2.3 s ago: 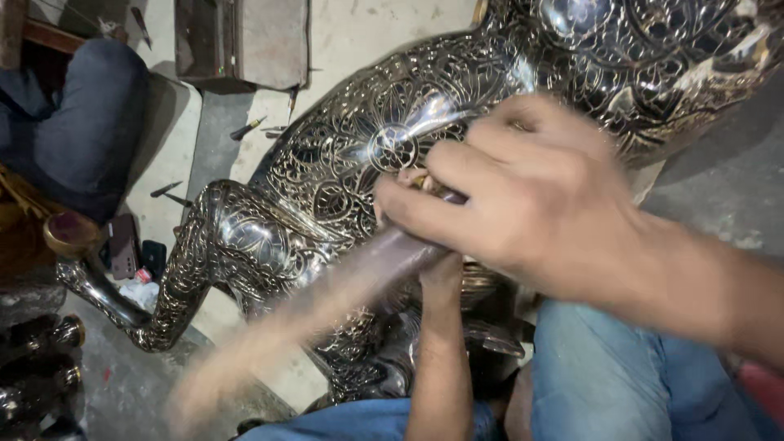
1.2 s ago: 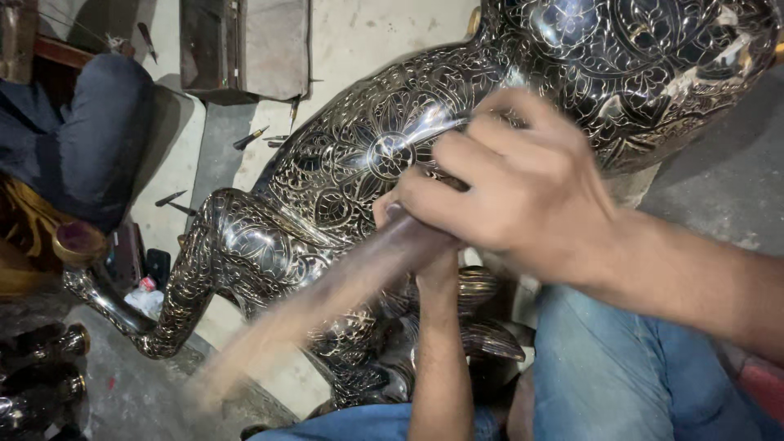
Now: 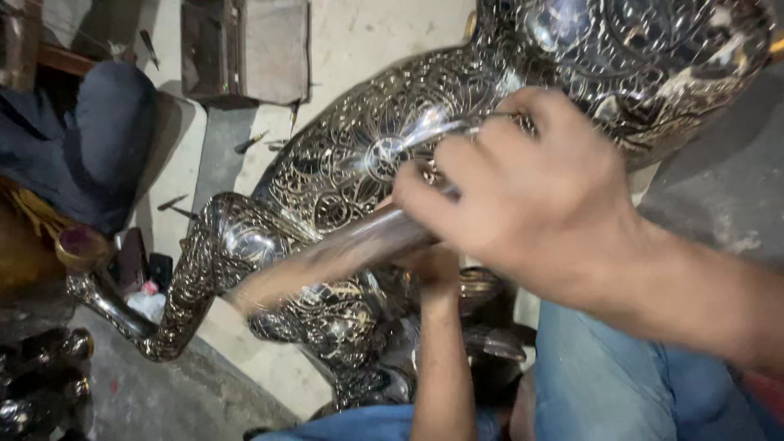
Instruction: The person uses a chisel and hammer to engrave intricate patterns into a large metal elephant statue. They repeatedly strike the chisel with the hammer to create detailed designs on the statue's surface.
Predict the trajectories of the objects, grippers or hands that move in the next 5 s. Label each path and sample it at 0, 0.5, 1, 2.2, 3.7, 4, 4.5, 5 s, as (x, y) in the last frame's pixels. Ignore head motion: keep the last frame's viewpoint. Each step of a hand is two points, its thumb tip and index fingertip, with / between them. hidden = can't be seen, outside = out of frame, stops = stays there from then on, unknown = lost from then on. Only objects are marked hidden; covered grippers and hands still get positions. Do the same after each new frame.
wooden mallet stick: (361, 245) (340, 304) (375, 244) (395, 242) (376, 264) (364, 316) (502, 206) (634, 220)
metal chisel: hidden (401, 216) hidden hidden hidden (410, 235) (363, 230) (440, 158)
left hand: (449, 203)/(429, 186) (398, 222)/(416, 196) (433, 210)/(430, 200) (468, 208)/(433, 192) (466, 210)/(449, 203) (463, 200)/(444, 201) (403, 221)/(395, 205) (447, 175)/(452, 151)
right hand: (413, 194)/(425, 169) (431, 198)/(423, 172) (451, 199)/(439, 173) (434, 178)/(445, 179) (422, 198)/(434, 193) (425, 207)/(438, 198) (583, 237)/(581, 199) (567, 295)/(582, 281)

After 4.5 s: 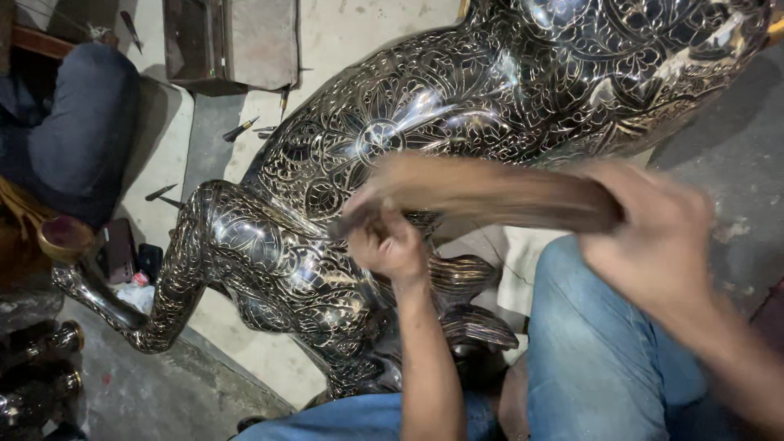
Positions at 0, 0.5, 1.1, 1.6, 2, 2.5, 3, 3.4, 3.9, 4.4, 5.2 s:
wooden mallet stick: (496, 194) (626, 207) (610, 172) (579, 153) (567, 141) (657, 145) (561, 163) (589, 155) (548, 181) (603, 164) (592, 199)
metal chisel: (355, 218) (433, 143) (474, 152) (476, 162) (478, 162) (484, 162) (485, 166) (487, 165) (484, 165) (486, 167) (450, 127)
left hand: (396, 208)/(388, 193) (441, 162)/(446, 136) (445, 169)/(472, 141) (440, 166)/(477, 150) (446, 167)/(478, 149) (442, 160)/(475, 149) (441, 165)/(477, 150) (445, 166)/(477, 149) (440, 165)/(477, 146) (445, 163)/(479, 148) (437, 153)/(460, 127)
right hand: (577, 224)/(574, 185) (559, 282)/(574, 268) (560, 241)/(614, 221) (581, 226)/(625, 188) (582, 224)/(618, 187) (577, 217)/(620, 191) (584, 225)/(623, 193) (595, 233)/(633, 177) (580, 228)/(630, 173) (568, 242)/(622, 189) (580, 264)/(632, 223)

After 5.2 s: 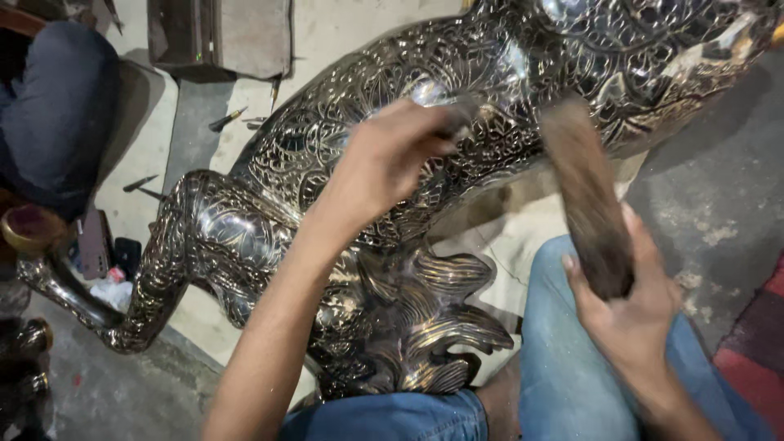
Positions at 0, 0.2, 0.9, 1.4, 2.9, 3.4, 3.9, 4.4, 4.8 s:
wooden mallet stick: (588, 200) (628, 233) (633, 160) (647, 156) (684, 127) (633, 145) (640, 148) (634, 160) (696, 158)
metal chisel: (451, 121) (460, 120) (494, 152) (496, 156) (496, 147) (500, 149) stops
left hand: (436, 148)/(462, 121) (460, 149)/(464, 117) (449, 159)/(489, 134) (457, 153)/(494, 142) (445, 147)/(489, 134) stops
right hand: (574, 264)/(627, 224) (569, 282)/(592, 275) (590, 219)/(640, 206) (585, 212)/(609, 204) (587, 212)/(627, 182) (586, 218)/(632, 184) (583, 220)/(632, 183) (587, 226)/(639, 181) (588, 228)/(655, 198)

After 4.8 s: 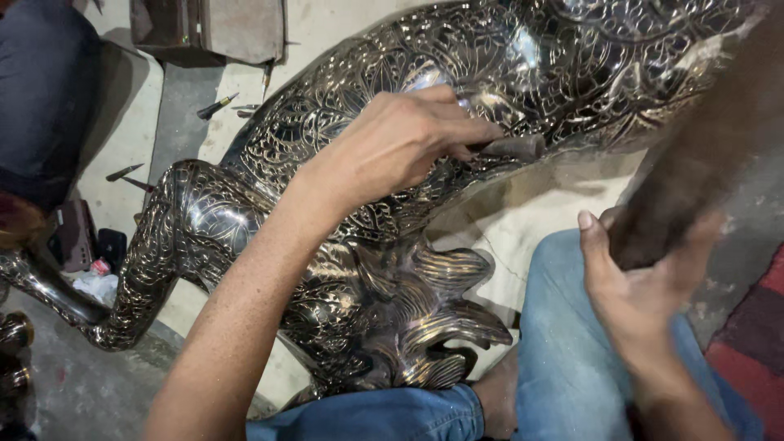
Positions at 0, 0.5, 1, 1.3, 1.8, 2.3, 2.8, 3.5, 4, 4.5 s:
wooden mallet stick: (701, 153) (598, 150) (607, 187) (559, 205) (454, 216) (430, 214) (432, 223) (542, 167) (662, 205) (565, 175)
metal chisel: (505, 147) (501, 151) (371, 34) (394, 170) (399, 172) (413, 174) (413, 181) (328, 179) (482, 144) (487, 162)
left hand: (449, 142)/(498, 124) (437, 140)/(495, 130) (397, 78)/(395, 46) (411, 164)/(401, 149) (437, 186)/(397, 163) (441, 178)/(420, 158) (432, 180)/(416, 163) (362, 147)/(350, 137) (441, 158)/(468, 127) (439, 158)/(478, 144)
right hand: (588, 223)/(657, 194) (579, 219)/(641, 176) (560, 250)/(598, 229) (545, 263)/(591, 226) (572, 229)/(518, 196) (544, 217)/(460, 212) (506, 187)/(419, 194) (582, 212)/(591, 161) (566, 275)/(588, 264) (567, 226)/(608, 209)

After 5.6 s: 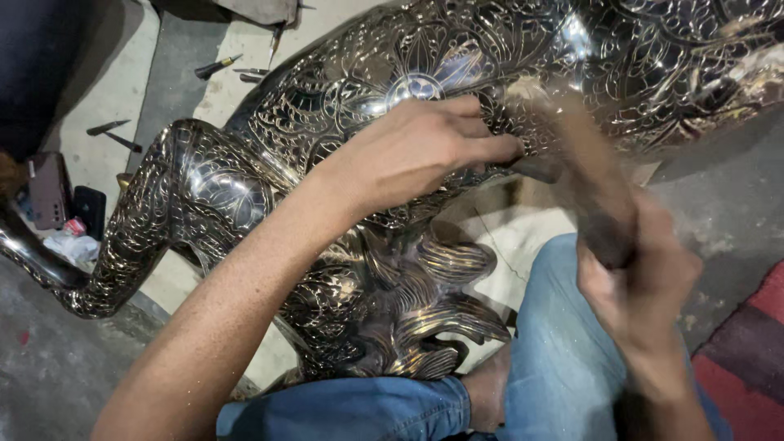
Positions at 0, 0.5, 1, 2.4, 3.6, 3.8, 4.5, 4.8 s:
wooden mallet stick: (590, 172) (698, 197) (644, 173) (605, 186) (591, 153) (573, 154) (604, 167) (709, 201)
right hand: (590, 226)/(623, 220) (593, 230)/(648, 219) (587, 226)/(634, 196) (588, 226)/(632, 215) (590, 221)/(634, 219) (585, 224)/(624, 217) (586, 223)/(653, 197) (596, 221)/(649, 208)

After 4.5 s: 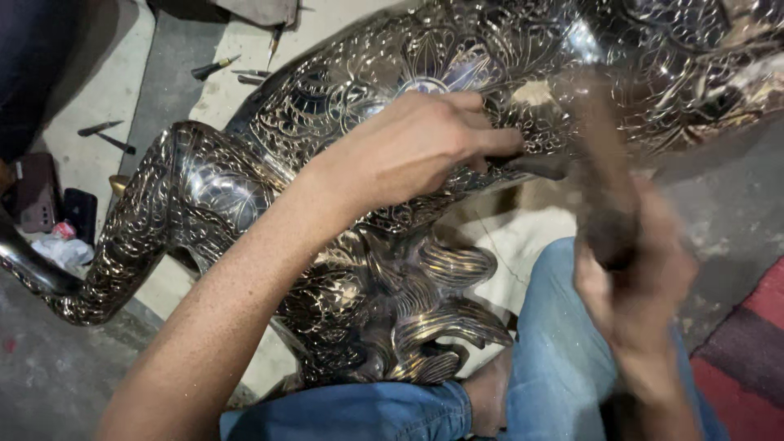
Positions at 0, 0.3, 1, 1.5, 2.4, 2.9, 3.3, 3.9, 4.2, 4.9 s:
wooden mallet stick: (604, 172) (708, 206) (591, 146) (700, 166) (712, 155) (633, 131) (637, 123) (673, 135) (609, 147) (645, 149)
metal chisel: (527, 164) (528, 163) (524, 157) (525, 158) (526, 153) stops
left hand: (457, 144)/(524, 136) (469, 150)/(524, 133) (465, 145)/(519, 129) (461, 145)/(514, 131) (461, 139)/(518, 127) (456, 137)/(517, 127) (459, 136)/(515, 126) (459, 136)/(517, 123) (458, 136)/(514, 122) (459, 127)/(513, 123)
right hand: (586, 227)/(653, 201) (596, 225)/(649, 213) (598, 216)/(677, 171) (594, 223)/(649, 184) (595, 222)/(674, 186) (599, 223)/(661, 174) (604, 214)/(700, 161) (604, 220)/(740, 190) (607, 228)/(704, 193) (614, 233)/(704, 191)

